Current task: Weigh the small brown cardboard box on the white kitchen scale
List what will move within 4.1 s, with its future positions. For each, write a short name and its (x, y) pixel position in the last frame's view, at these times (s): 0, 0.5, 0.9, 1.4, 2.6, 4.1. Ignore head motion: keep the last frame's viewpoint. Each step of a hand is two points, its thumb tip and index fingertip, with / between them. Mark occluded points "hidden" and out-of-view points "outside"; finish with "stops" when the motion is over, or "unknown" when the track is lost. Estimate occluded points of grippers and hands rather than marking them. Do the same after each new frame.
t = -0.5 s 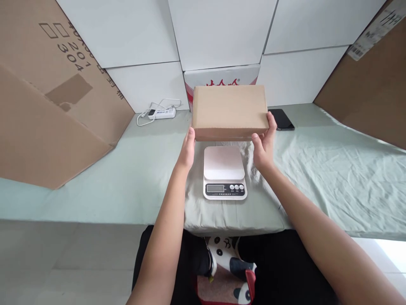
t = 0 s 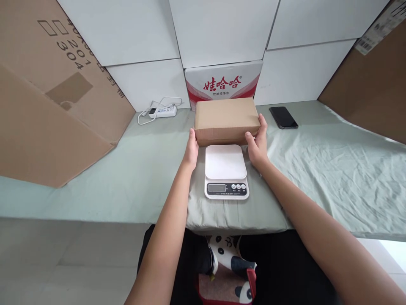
small brown cardboard box: (226, 121) (225, 123) (228, 119) (230, 134) (232, 146) (233, 145)
left hand: (189, 125)/(203, 121) (189, 126)/(200, 124) (190, 125)/(203, 123) (176, 152)/(190, 151) (182, 168)/(192, 159) (173, 166)/(188, 154)
right hand: (245, 132)/(257, 113) (247, 133)/(257, 115) (248, 132)/(263, 110) (258, 155)/(276, 126) (262, 166)/(277, 142) (269, 170)/(281, 145)

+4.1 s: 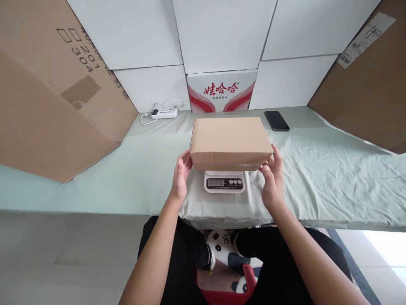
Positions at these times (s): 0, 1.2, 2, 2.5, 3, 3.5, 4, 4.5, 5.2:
small brown cardboard box: (230, 144) (229, 143) (224, 122) (223, 123) (225, 117) (225, 129) (230, 141) stops
left hand: (178, 161)/(190, 151) (183, 161)/(193, 151) (190, 123)/(201, 124) (185, 123)/(194, 125) (188, 121)/(202, 123) (177, 135)/(191, 137) (177, 143)/(190, 154) (177, 142)/(188, 155) (173, 140)/(186, 154)
right hand: (262, 165)/(272, 144) (260, 162)/(269, 141) (245, 126)/(250, 119) (251, 126)/(254, 119) (246, 128)/(248, 116) (251, 146)/(262, 129) (253, 160)/(265, 143) stops

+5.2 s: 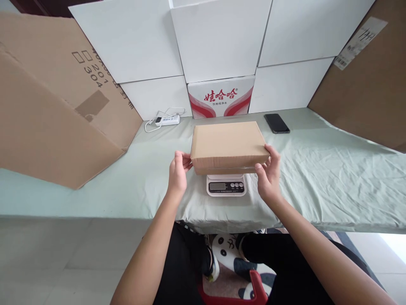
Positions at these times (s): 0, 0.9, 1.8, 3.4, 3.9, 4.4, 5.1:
small brown cardboard box: (229, 148) (229, 148) (229, 148) (227, 121) (224, 128) (226, 129) (226, 125)
left hand: (175, 147)/(188, 159) (169, 147)/(183, 154) (173, 146)/(185, 154) (191, 128)/(201, 132) (197, 134)/(203, 131) (193, 134)/(195, 131) (193, 135)/(201, 132)
right hand: (255, 164)/(263, 146) (270, 154)/(269, 140) (271, 150)/(265, 138) (252, 126)/(255, 112) (246, 131)/(248, 121) (251, 131)/(255, 123) unknown

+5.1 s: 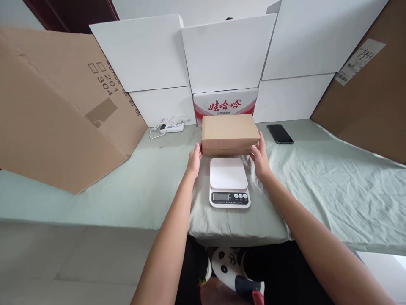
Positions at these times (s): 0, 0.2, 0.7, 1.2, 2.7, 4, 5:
small brown cardboard box: (230, 135) (232, 131) (236, 155) (233, 158) (232, 158) (228, 139) (231, 132)
left hand: (197, 143)/(205, 140) (194, 141)/(202, 139) (191, 161)/(197, 168) (186, 158)/(193, 169) (195, 164)/(197, 169) (187, 143)/(193, 140) (197, 141)/(208, 138)

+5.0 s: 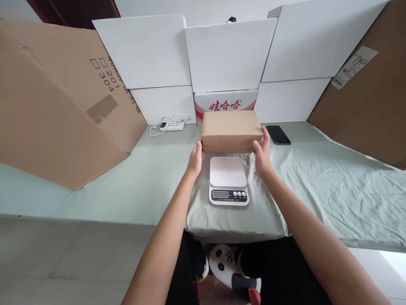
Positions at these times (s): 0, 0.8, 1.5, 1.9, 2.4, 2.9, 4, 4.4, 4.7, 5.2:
small brown cardboard box: (232, 131) (236, 157) (233, 157) (233, 157) (235, 156) (235, 133) (229, 138) (230, 138) (229, 138) (232, 155)
left hand: (198, 139)/(208, 137) (189, 161)/(199, 169) (168, 158)/(178, 160) (184, 155)/(189, 164) (190, 156)/(199, 165) (194, 147)/(203, 142) (196, 141)/(203, 141) (197, 141)/(207, 142) (199, 140)/(209, 142) (186, 156)/(195, 167)
right hand: (254, 142)/(260, 126) (265, 170)/(266, 156) (300, 163)/(307, 144) (284, 157)/(276, 149) (269, 165)/(266, 150) (261, 142)/(266, 128) (250, 145)/(255, 134) (249, 144)/(251, 134) (248, 144)/(250, 132) (258, 166)/(262, 148)

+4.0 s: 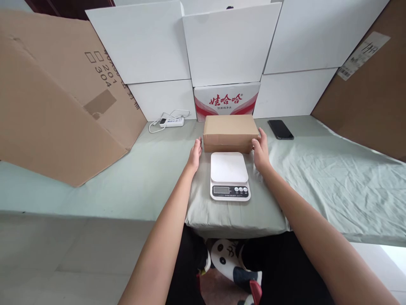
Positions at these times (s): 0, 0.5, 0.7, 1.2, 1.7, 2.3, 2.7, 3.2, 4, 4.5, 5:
small brown cardboard box: (230, 133) (231, 134) (230, 133) (233, 150) (235, 150) (234, 151) (234, 151) (236, 151) (228, 134) (229, 134) (229, 127)
left hand: (196, 136)/(204, 136) (197, 136)/(207, 137) (199, 135)/(209, 137) (186, 151)/(196, 162) (188, 150)/(195, 164) (181, 151)/(189, 155) (180, 152)/(189, 155) (183, 151)/(198, 154) (196, 135)/(207, 136) (192, 136)/(202, 136) (195, 135)/(202, 134)
right hand: (251, 140)/(257, 129) (251, 139)/(253, 129) (249, 139)/(252, 127) (260, 161)/(264, 142) (264, 163)/(267, 144) (285, 159)/(293, 137) (298, 150)/(293, 141) (274, 152)/(266, 141) (255, 130)/(249, 127) (258, 135)/(254, 131) (251, 135)/(253, 122)

